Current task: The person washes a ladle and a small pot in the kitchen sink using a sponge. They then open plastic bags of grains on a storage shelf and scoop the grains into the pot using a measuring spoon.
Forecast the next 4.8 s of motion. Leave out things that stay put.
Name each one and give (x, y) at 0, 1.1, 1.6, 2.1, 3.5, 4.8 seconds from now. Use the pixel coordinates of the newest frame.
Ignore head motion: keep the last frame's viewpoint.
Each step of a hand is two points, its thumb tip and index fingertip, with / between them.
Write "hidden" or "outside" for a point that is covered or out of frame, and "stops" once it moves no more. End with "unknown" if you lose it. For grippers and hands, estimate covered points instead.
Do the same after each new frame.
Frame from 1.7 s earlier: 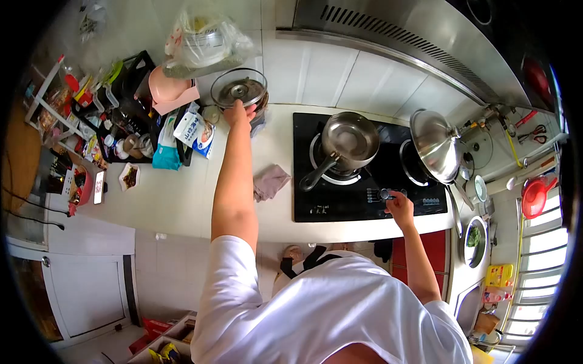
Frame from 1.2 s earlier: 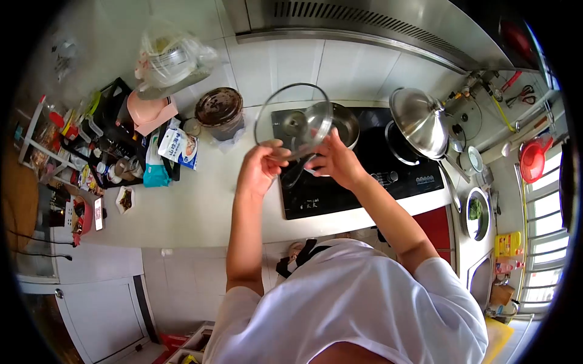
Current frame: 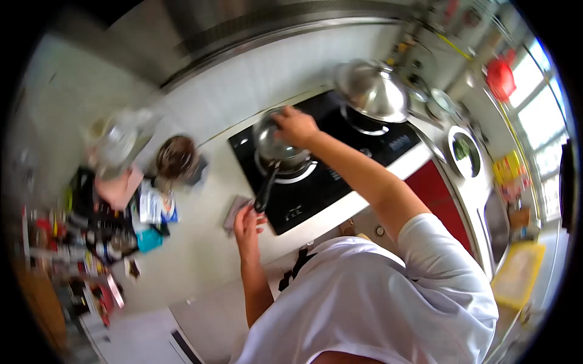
glass pot lid: (280, 135) (392, 137) hidden hidden hidden hidden
left hand: (252, 211)/(251, 205) (467, 177)/(472, 170) (456, 159)/(469, 149) (469, 155)/(466, 148) (480, 182)/(486, 175) (498, 211)/(496, 215)
right hand: (276, 135)/(275, 116) (449, 245)/(448, 240) (458, 262)/(458, 259) (463, 236)/(463, 232) (477, 237)/(479, 235) (501, 220)/(496, 221)

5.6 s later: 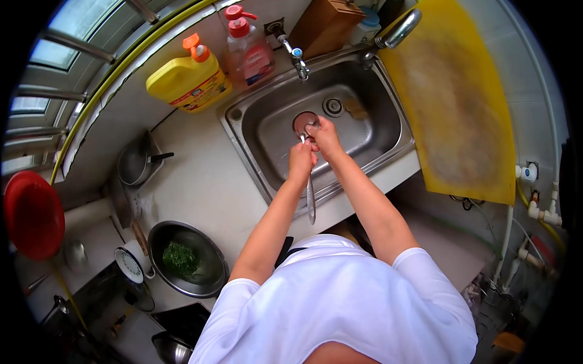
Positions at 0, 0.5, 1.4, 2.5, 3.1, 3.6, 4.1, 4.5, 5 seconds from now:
steel ladle: (307, 165) (307, 140) (301, 144) (308, 152) (321, 153) (316, 145) (304, 149) (308, 130) (327, 147)
tan sponge: (355, 109) (355, 109) (313, 110) (340, 131) (332, 129) (343, 125) (322, 136) (336, 102) (326, 121)
left hand: (307, 140)/(316, 147) (308, 126)/(316, 130) (316, 126)/(315, 127) (320, 149)/(316, 148) (326, 149)/(323, 157) (305, 152)/(301, 162) (300, 151)/(297, 155) (304, 135)/(306, 146) (322, 159)/(320, 175)
right hand: (306, 125)/(304, 123) (326, 116)/(329, 111) (314, 112)/(312, 103) (331, 108)/(324, 112) (337, 121)/(331, 118) (343, 125)/(341, 123) (315, 138)/(309, 132) (338, 101)/(332, 90) (330, 119)/(330, 114)

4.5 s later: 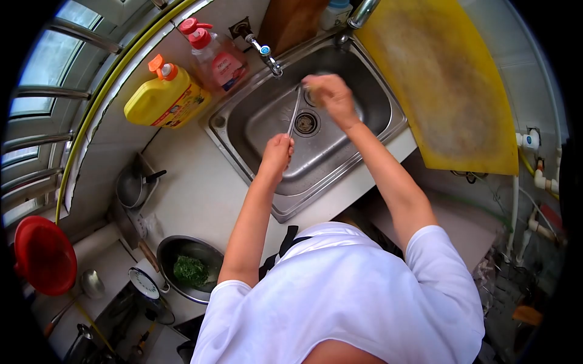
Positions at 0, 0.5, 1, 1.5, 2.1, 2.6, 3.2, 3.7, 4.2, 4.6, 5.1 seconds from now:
steel ladle: (291, 126) (312, 141) (297, 131) (285, 138) (280, 120) (277, 106) (289, 107) (289, 113) (290, 108) (289, 126) (287, 124)
tan sponge: (314, 93) (310, 113) (313, 109) hidden hidden (291, 105) (299, 102) (303, 82) (296, 130) (303, 120) (300, 121)
left hand: (288, 131)/(292, 143) (310, 154)/(310, 171) (299, 144)/(295, 157) (286, 77)/(291, 66) (294, 69)/(292, 67) (270, 99)/(271, 99) (291, 105)/(294, 109) (290, 109)/(298, 115) (287, 125)/(293, 132) (284, 130)/(282, 133) (282, 126)/(281, 129)
right hand: (316, 91)/(307, 82) (314, 111)/(312, 105) (309, 97)/(313, 87) (287, 91)/(291, 85) (281, 86)/(282, 84) (283, 90)/(284, 86) (300, 84)/(304, 81) (298, 80)/(305, 76) (284, 113)/(284, 113) (298, 101)/(296, 102) (291, 103)/(293, 106)

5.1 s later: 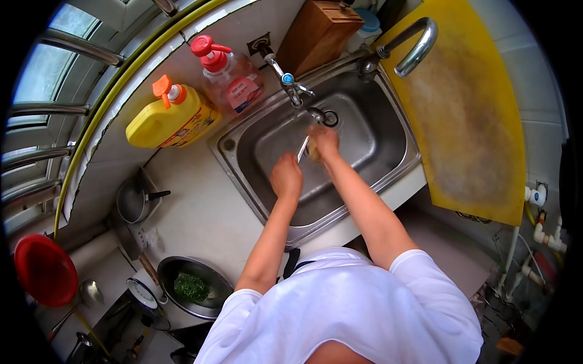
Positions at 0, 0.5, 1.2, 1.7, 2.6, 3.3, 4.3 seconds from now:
steel ladle: (301, 154) (299, 146) (304, 139) (306, 156) (290, 159) (295, 155) (298, 157)
tan sponge: (313, 148) (324, 129) (325, 129) (322, 130) (316, 134) (311, 119) (302, 140)
left hand: (295, 156)/(294, 158) (292, 149)/(290, 151) (307, 135)/(311, 138) (300, 157)/(301, 157) (290, 164)/(290, 163) (294, 151)/(298, 153) (293, 149)/(302, 153)
right hand: (305, 128)/(307, 131) (319, 105)/(313, 114) (324, 104)/(319, 109) (303, 126)/(301, 122) (299, 112)/(296, 114) (308, 104)/(312, 102) (298, 143)/(299, 134)

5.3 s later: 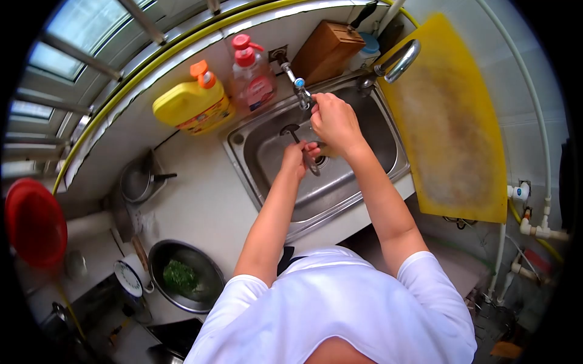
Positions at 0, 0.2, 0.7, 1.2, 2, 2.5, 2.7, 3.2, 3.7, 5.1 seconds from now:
steel ladle: (301, 147) (303, 163) (287, 160) (280, 181) (318, 144) (279, 88) (279, 87) (293, 101) (287, 98) (205, 208)
small steel pot with black handle: (138, 181) (138, 181) (138, 181) (137, 182) (164, 175) (292, 136) (300, 125) (305, 130) (299, 129) (190, 184)
chrome tap handle: (312, 97) (305, 103) (294, 110) (294, 110) (294, 110) (305, 98) (311, 93) (314, 91) (314, 91) (305, 100)
left hand: (302, 141)/(307, 142) (305, 159)/(306, 159) (269, 190)/(254, 180) (157, 173)/(166, 169) (189, 222)/(200, 223) (286, 177)/(291, 187) (292, 164)/(296, 174) (293, 161)/(291, 164) (283, 157)/(283, 156) (207, 220)/(217, 220)
right hand: (318, 110)/(314, 101) (309, 131)/(309, 103) (311, 188)/(303, 169) (304, 201)/(294, 187) (332, 161)/(335, 155) (303, 101)/(314, 81) (319, 98)/(306, 84) (329, 110)/(324, 92) (322, 108)/(319, 90) (219, 232)/(222, 230)

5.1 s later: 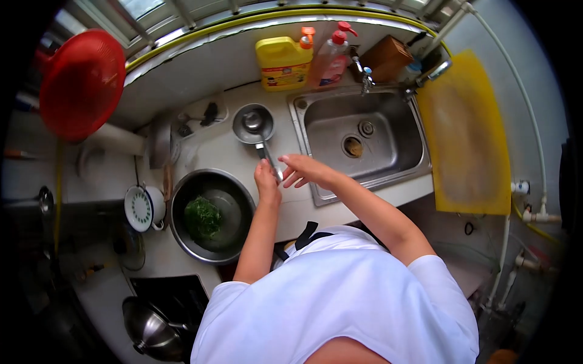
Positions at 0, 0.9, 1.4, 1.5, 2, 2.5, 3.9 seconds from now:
steel ladle: (263, 146) (268, 134) (271, 132) (281, 141) (290, 153) (308, 181) hidden
small steel pot with black handle: (252, 125) (246, 122) (247, 128) (259, 133) (219, 129) (311, 123) (375, 363)
left hand: (261, 158)/(269, 161) (268, 148)/(267, 154) (260, 145)/(268, 146) (266, 155)/(275, 159) (234, 161)/(237, 159) (297, 162)/(290, 157) (376, 356)/(372, 355)
right hand: (284, 156)/(278, 165) (374, 235)/(377, 220) (369, 226)/(372, 211) (349, 201)/(357, 181) (321, 179)/(318, 174) (334, 208)/(334, 197) (368, 353)/(364, 348)

